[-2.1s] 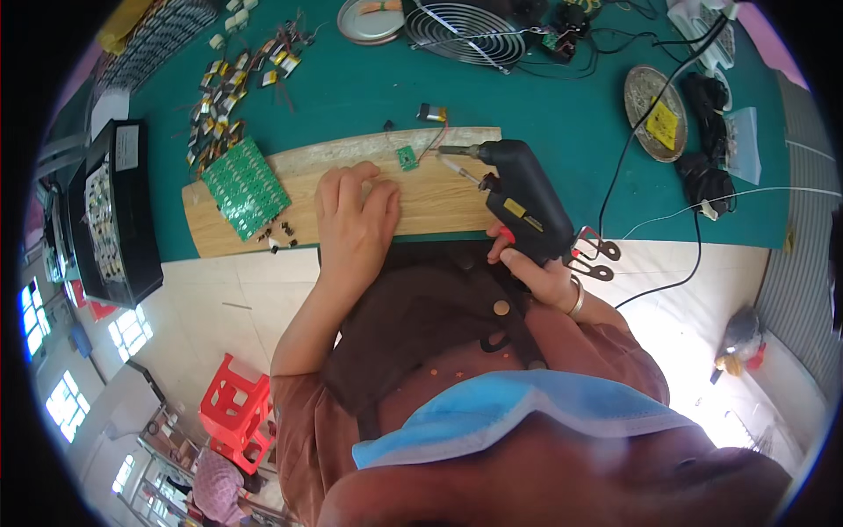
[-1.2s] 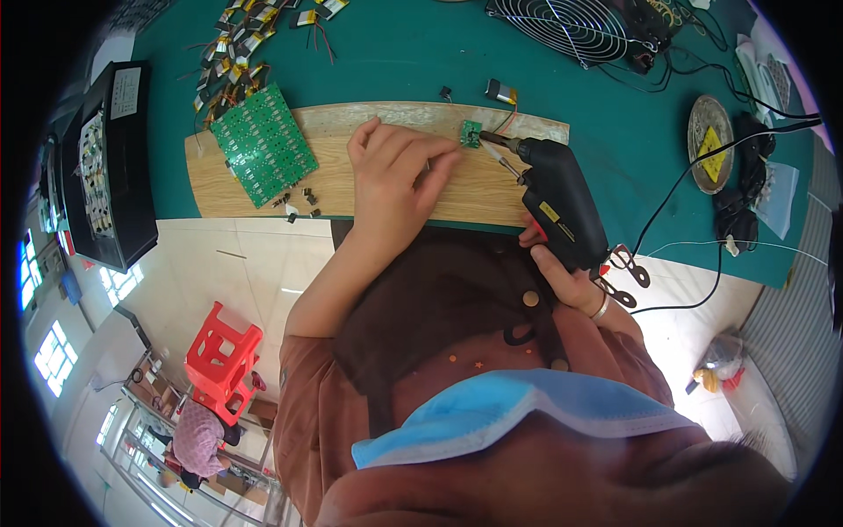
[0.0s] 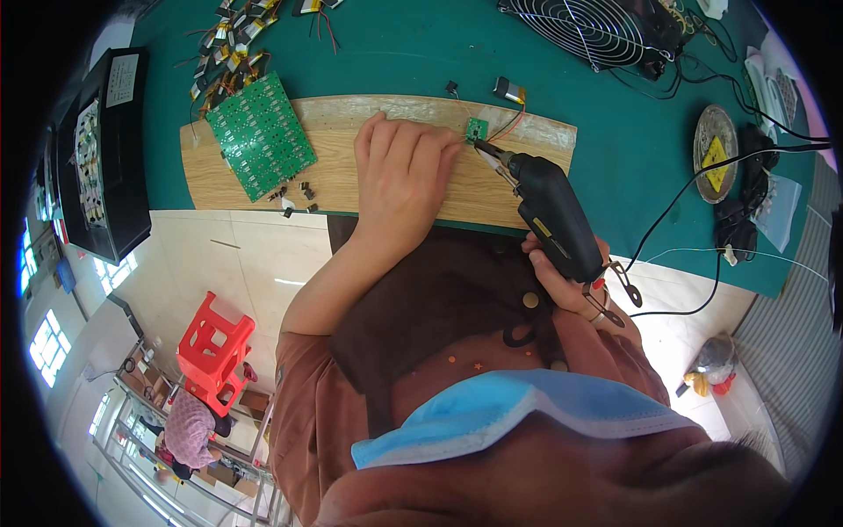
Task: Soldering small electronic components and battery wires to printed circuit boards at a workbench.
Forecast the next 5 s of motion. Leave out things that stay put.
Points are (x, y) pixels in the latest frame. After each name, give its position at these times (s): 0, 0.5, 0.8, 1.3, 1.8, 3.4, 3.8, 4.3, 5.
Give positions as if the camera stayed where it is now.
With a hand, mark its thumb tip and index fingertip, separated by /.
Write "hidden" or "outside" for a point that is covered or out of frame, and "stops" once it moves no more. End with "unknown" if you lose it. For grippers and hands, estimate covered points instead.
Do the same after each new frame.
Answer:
black soldering gun: (556, 215) (556, 214) (555, 213) (558, 211) (555, 210) (573, 205) (634, 196) (624, 185) (625, 187)
left hand: (450, 149)/(446, 137) (452, 150)/(450, 138) (453, 149)/(449, 138) (452, 148)/(451, 136) (452, 146)/(449, 135) (457, 149)/(455, 132) (470, 158)/(472, 122) (465, 144)/(476, 116) (469, 127)/(471, 121)
right hand: (534, 256)/(536, 229) (535, 256)/(537, 226) (536, 256)/(536, 227) (536, 255)/(536, 226) (537, 253)/(535, 228) (541, 254)/(538, 226) (578, 239)/(580, 210) (578, 231)/(577, 198) (575, 231)/(579, 204)

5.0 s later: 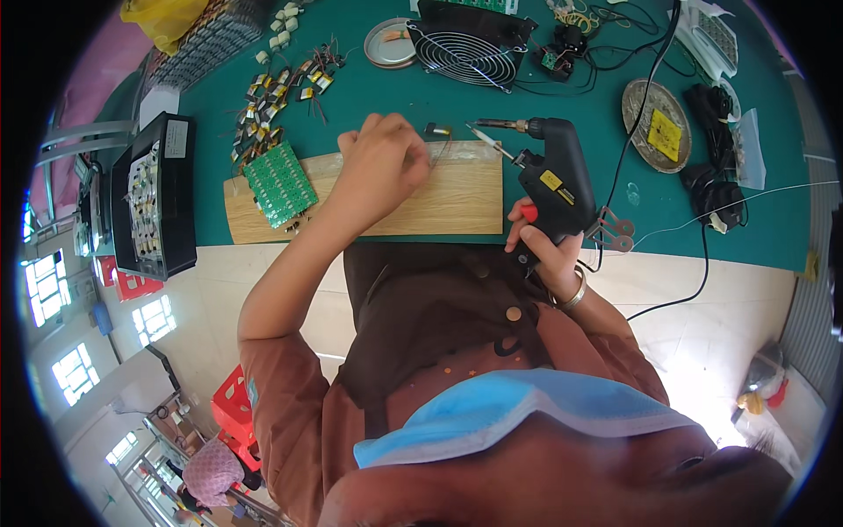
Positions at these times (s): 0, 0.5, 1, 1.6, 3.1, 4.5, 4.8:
black soldering gun: (558, 179) (565, 159) (570, 158) (576, 126) (524, 153) (582, 161) (582, 161)
small green circuit board with wired battery: (421, 153) (345, 98) (121, 174) (115, 210) hidden hidden hidden
large green circuit board panel: (279, 184) (279, 184) (279, 184) (279, 184) (279, 184) (243, 151) (196, 159)
left hand: (416, 164)/(416, 158) (338, 105)/(324, 102) (110, 174)/(112, 175) (107, 214)/(112, 213) (211, 164)/(207, 152) (228, 157)/(230, 149) (188, 164)/(193, 153)
right hand: (524, 230)/(521, 206) (547, 207)/(541, 185) (573, 212)/(558, 185) (600, 213)/(590, 195) (549, 203)/(533, 176) (564, 228)/(606, 199) (520, 261)/(536, 229)

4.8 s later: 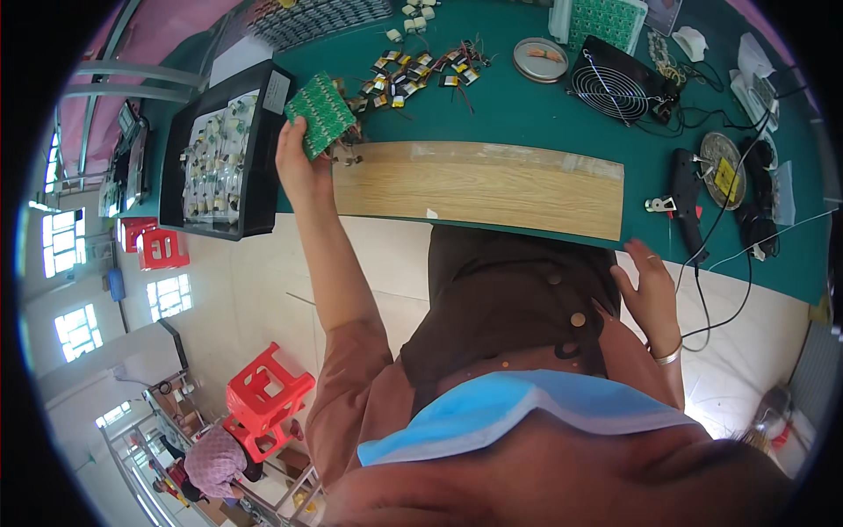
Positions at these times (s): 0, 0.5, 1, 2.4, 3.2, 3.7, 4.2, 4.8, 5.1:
large green circuit board panel: (320, 115) (426, 111) (478, 109) (469, 75) (471, 71) (467, 62) (460, 45) (424, 72) (406, 87)
green circuit board strip with batteries: hidden hidden hidden hidden hidden hidden (481, 70) (508, 65) (498, 76)
left hand: (300, 120)/(303, 111) (399, 104)/(399, 91) (475, 104)/(458, 88) (462, 70)/(446, 63) (476, 73)/(455, 57) (471, 67)/(444, 48) (471, 61)/(448, 44) (487, 76)/(458, 49) (498, 91)/(489, 69)
right hand: (619, 268)/(633, 242) (509, 121)/(498, 128) (493, 104)/(505, 119) (475, 73)/(491, 84) (476, 66)/(481, 73) (474, 63)/(478, 70) (474, 56)/(482, 65) (507, 55)/(507, 66) (525, 62)/(525, 75)

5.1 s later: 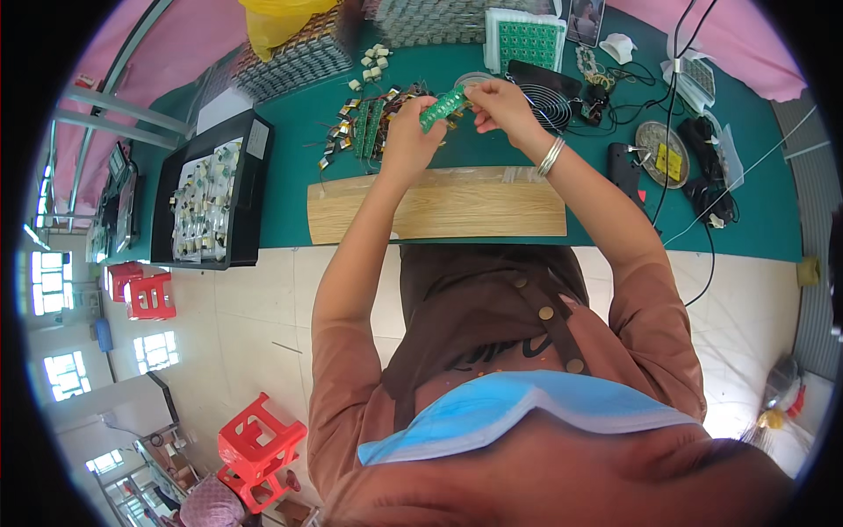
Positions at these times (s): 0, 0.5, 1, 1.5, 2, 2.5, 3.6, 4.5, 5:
green circuit board strip with batteries: (443, 108) (450, 119) (445, 124) (435, 125) (438, 132) (433, 136) (424, 129) (423, 136) (422, 129)
left hand: (443, 120)/(434, 103) (448, 116)/(444, 118) (441, 118)/(440, 120) (433, 115)/(431, 118) (432, 122)/(434, 127) (428, 124)/(435, 124) (439, 138)/(429, 122) (436, 144)/(429, 128) (433, 136)/(425, 124)
right hand: (464, 93)/(467, 104) (461, 112)/(466, 112) (459, 116)/(464, 117) (465, 114)/(467, 114) (446, 119)/(455, 127) (448, 119)/(449, 124) (436, 126)/(438, 124) stops

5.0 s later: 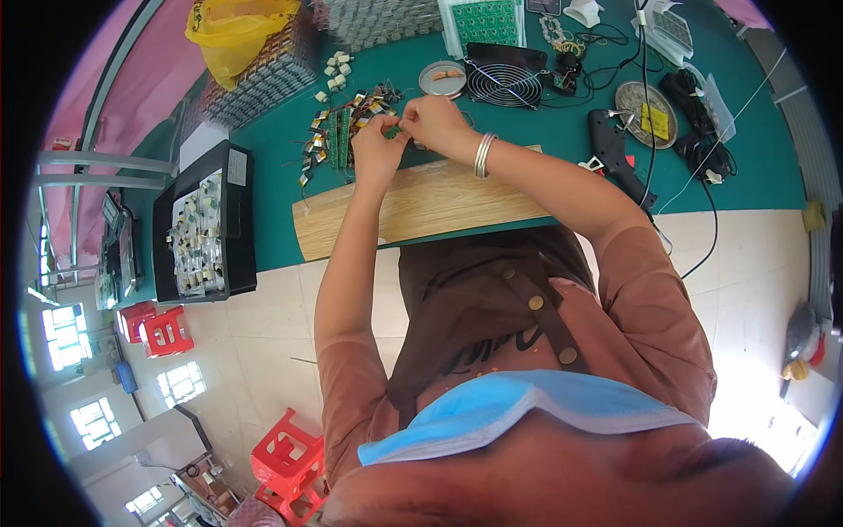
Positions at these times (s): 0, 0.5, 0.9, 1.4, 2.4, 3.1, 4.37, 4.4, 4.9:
green circuit board strip with batteries: (393, 129) (389, 130) (397, 130) (396, 156) hidden hidden hidden hidden hidden
green circuit board strip with batteries: hidden hidden hidden hidden (353, 122) (307, 117) (335, 139) (338, 137) (343, 136)
left hand: (405, 134)/(396, 123) (406, 133)/(394, 116) (406, 136)/(396, 123) (402, 165)/(389, 154) (356, 140)/(341, 137) (305, 124)/(303, 125) (337, 121)/(346, 122) (337, 121)/(347, 122) (345, 125)/(347, 116)
right hand: (405, 126)/(411, 126) (397, 127)/(401, 121) (399, 126)/(405, 127) (418, 137)/(423, 139) (356, 111)/(366, 107) (381, 101)/(384, 104) (347, 107)/(351, 115) (349, 106)/(355, 114) (348, 117)/(363, 124)

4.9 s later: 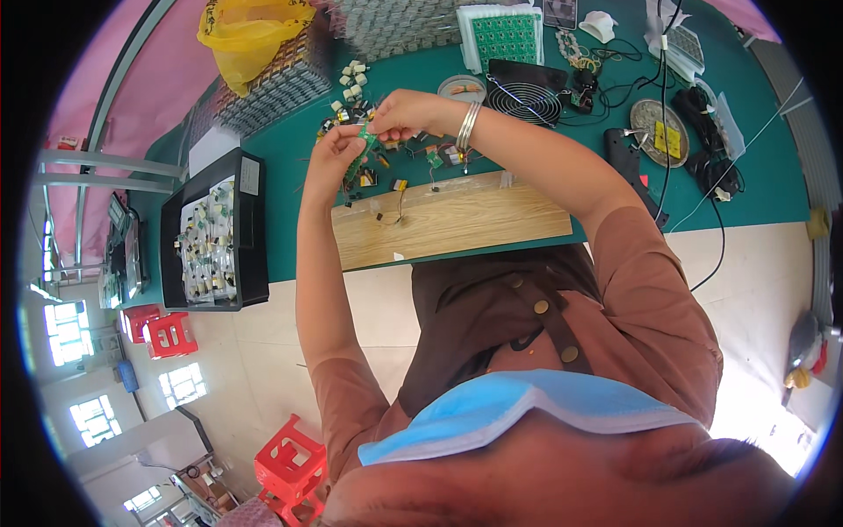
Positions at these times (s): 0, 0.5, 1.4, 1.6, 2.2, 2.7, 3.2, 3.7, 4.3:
left hand: (363, 139)/(363, 130) (361, 140)/(366, 134) (359, 152)/(357, 129) (365, 149)/(361, 135) (370, 145)/(365, 141) (368, 148)/(364, 139) (364, 152)/(356, 148) (361, 155)/(355, 145) (356, 161)/(358, 150)
right hand: (365, 131)/(380, 138) (370, 132)/(378, 141) (373, 132)/(375, 121) (371, 143)/(374, 136) (385, 136)/(386, 130) (371, 144)/(369, 135) (377, 131)/(381, 126) (368, 139)/(370, 132) (360, 143)/(358, 144)

